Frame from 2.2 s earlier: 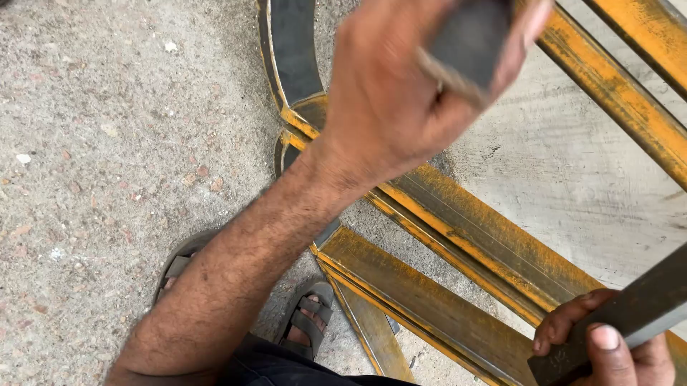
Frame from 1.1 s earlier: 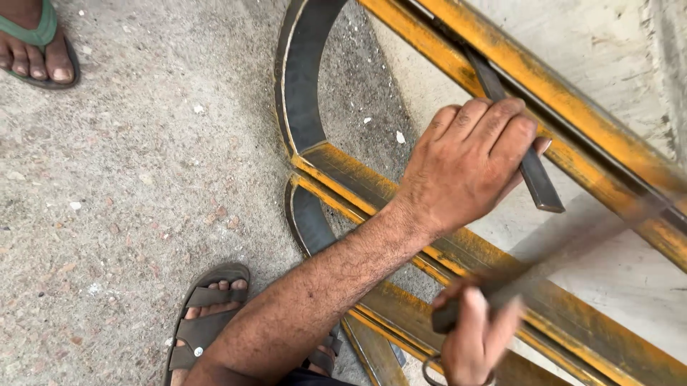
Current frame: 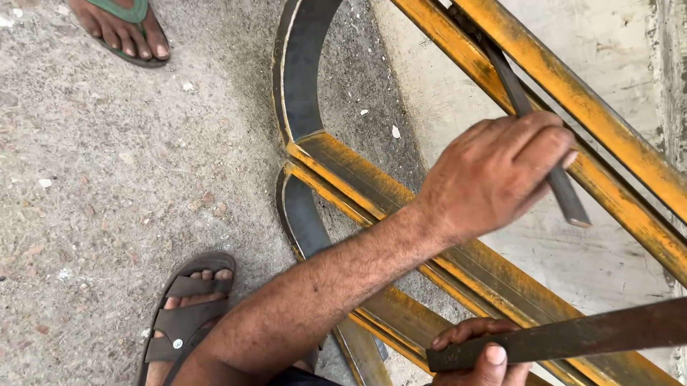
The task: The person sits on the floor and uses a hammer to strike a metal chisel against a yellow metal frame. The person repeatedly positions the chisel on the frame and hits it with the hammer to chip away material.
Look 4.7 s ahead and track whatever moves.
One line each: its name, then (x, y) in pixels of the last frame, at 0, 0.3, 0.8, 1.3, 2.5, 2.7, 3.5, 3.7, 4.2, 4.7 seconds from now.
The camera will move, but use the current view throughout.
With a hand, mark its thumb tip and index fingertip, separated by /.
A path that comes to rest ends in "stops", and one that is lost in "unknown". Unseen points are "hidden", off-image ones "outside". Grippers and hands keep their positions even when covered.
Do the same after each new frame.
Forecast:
flat dark steel chisel: (534, 131) (523, 126) (526, 123) (528, 130) (528, 128) (514, 126) (511, 121) (507, 124) (298, 32) (402, 54)
rusty square steel tube: (580, 336) (571, 330) (530, 262) (570, 286) (524, 307) (559, 373) (552, 321) (473, 208) (500, 323) (465, 316)
left hand: (565, 160)/(561, 134) (559, 160)/(552, 136) (559, 152)/(551, 129) (547, 155)/(551, 129) (544, 158)/(556, 131) (538, 165)/(538, 133) (532, 150)/(533, 128) (505, 148)/(522, 114) (389, 46)/(386, 32) (434, 61)/(433, 48)
right hand: (496, 346)/(496, 328) (488, 340)/(488, 320) (470, 297)/(476, 296) (463, 292)/(470, 292) (450, 326)/(451, 320) (450, 318)/(462, 311) (446, 288)/(459, 288) (428, 270)/(443, 281) (440, 339)/(440, 346) (405, 341)/(408, 347)

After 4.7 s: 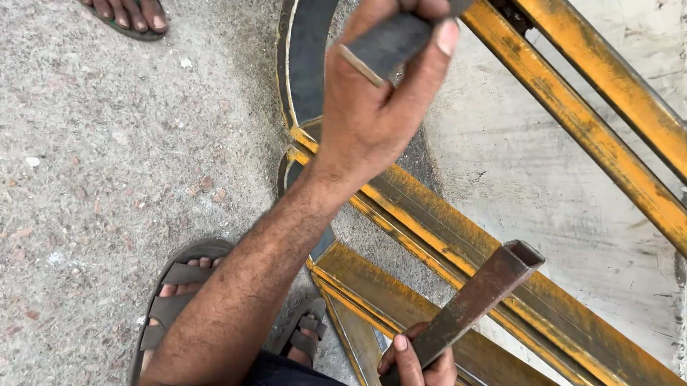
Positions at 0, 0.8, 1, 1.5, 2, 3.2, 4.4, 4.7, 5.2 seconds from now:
flat dark steel chisel: (410, 31) (439, 35) (446, 44) (459, 54) (472, 64) outside (350, 24) (236, 30) (497, 136)
rusty square steel tube: (464, 311) (472, 302) (477, 298) (508, 250) (390, 316) (453, 288) (435, 280) (262, 287) (281, 300)
left hand: (446, 40)/(444, 25) (470, 41)/(458, 4) (474, 51)/(464, 18) (479, 61)/(474, 36) (484, 67)/(485, 32) outside (379, 16)/(382, 24) (260, 43)/(292, 56) (510, 148)/(508, 128)
right hand: (402, 335)/(404, 340) (407, 329)/(413, 331) (409, 325)/(416, 323) (446, 307)/(453, 294) (411, 314)/(455, 285) (420, 330)/(419, 321) (410, 329)/(409, 319) (262, 316)/(269, 299) (278, 350)/(292, 309)

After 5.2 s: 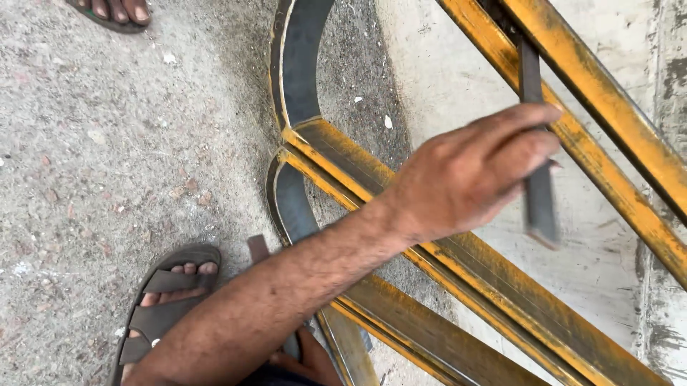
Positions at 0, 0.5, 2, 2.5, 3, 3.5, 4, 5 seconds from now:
flat dark steel chisel: (534, 139) (567, 138) (564, 129) (558, 138) (549, 158) (559, 136) stops
rusty square steel tube: (277, 302) (331, 312) hidden hidden outside (574, 367) (588, 371) (623, 314)
left hand: (544, 152)/(547, 131) (584, 161)/(599, 142) (624, 229)/(621, 192) (613, 252)/(605, 208) (610, 221)/(573, 207) (596, 188)/(561, 190) (596, 178)/(568, 184) (606, 185)/(572, 195)
right hand: (274, 354)/(288, 311) (324, 364)/(327, 344) unknown

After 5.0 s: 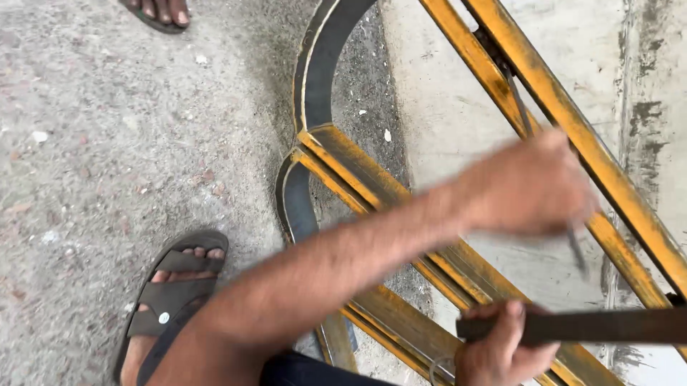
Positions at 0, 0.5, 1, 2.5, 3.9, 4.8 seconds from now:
flat dark steel chisel: (545, 172) (551, 163) (542, 148) (529, 136) (529, 118) (538, 133)
rusty square steel tube: (590, 327) (572, 359) (542, 347) (559, 292) (548, 276) (554, 297)
left hand: (582, 216)/(555, 222) (595, 198)/(570, 202) (579, 187)/(548, 189) (569, 181)/(542, 184) (560, 142)/(539, 153) (567, 153)/(547, 171)
right hand: (512, 304)/(513, 309) (496, 336)/(483, 348) (496, 314)/(496, 315) (500, 278)/(488, 283) (488, 236)/(485, 248) (474, 298)/(473, 299)

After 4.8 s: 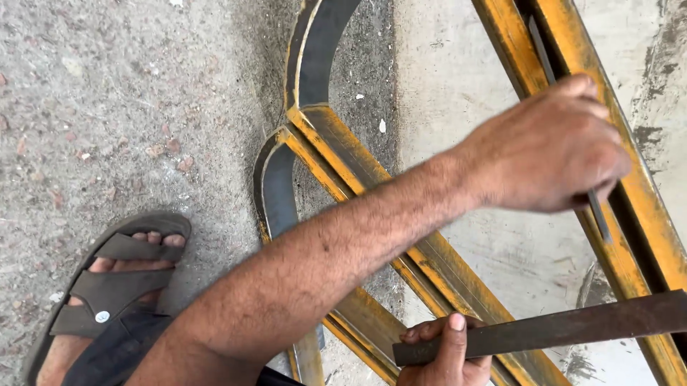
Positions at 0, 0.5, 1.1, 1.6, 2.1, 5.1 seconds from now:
flat dark steel chisel: (571, 134) (554, 141) (572, 125) (567, 172) (580, 121) outside
rusty square steel tube: (553, 330) (544, 268) (560, 252) (573, 339) (569, 341) hidden
left hand: (602, 163)/(574, 183) (588, 160)/(559, 174) (605, 169)/(567, 173) (618, 238)/(592, 225) (615, 179)/(589, 176) outside
right hand: (459, 318)/(457, 318) (468, 291)/(479, 293) (480, 282)/(477, 298) (477, 320)/(474, 322) (467, 329)/(460, 333) unknown

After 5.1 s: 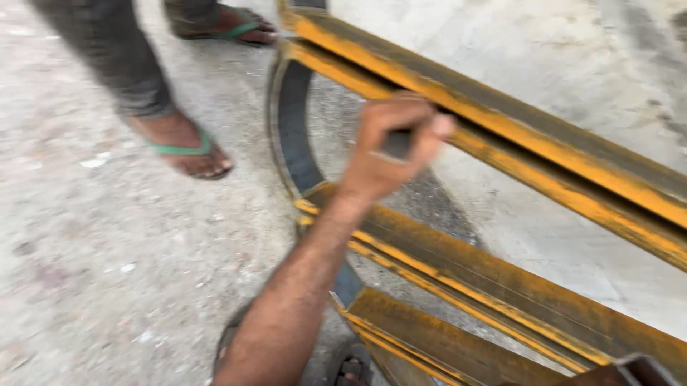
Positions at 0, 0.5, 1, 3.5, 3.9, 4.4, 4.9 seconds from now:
flat dark steel chisel: (401, 137) (454, 312) outside (320, 53) (219, 27) outside (269, 20)
rusty square steel tube: hidden hidden (525, 318) (520, 209) (506, 182) (551, 203) (544, 192)
left hand: (449, 123)/(428, 142) (481, 351)/(457, 307) outside (350, 33)/(338, 51) (213, 5)/(251, 17) outside (277, 3)/outside

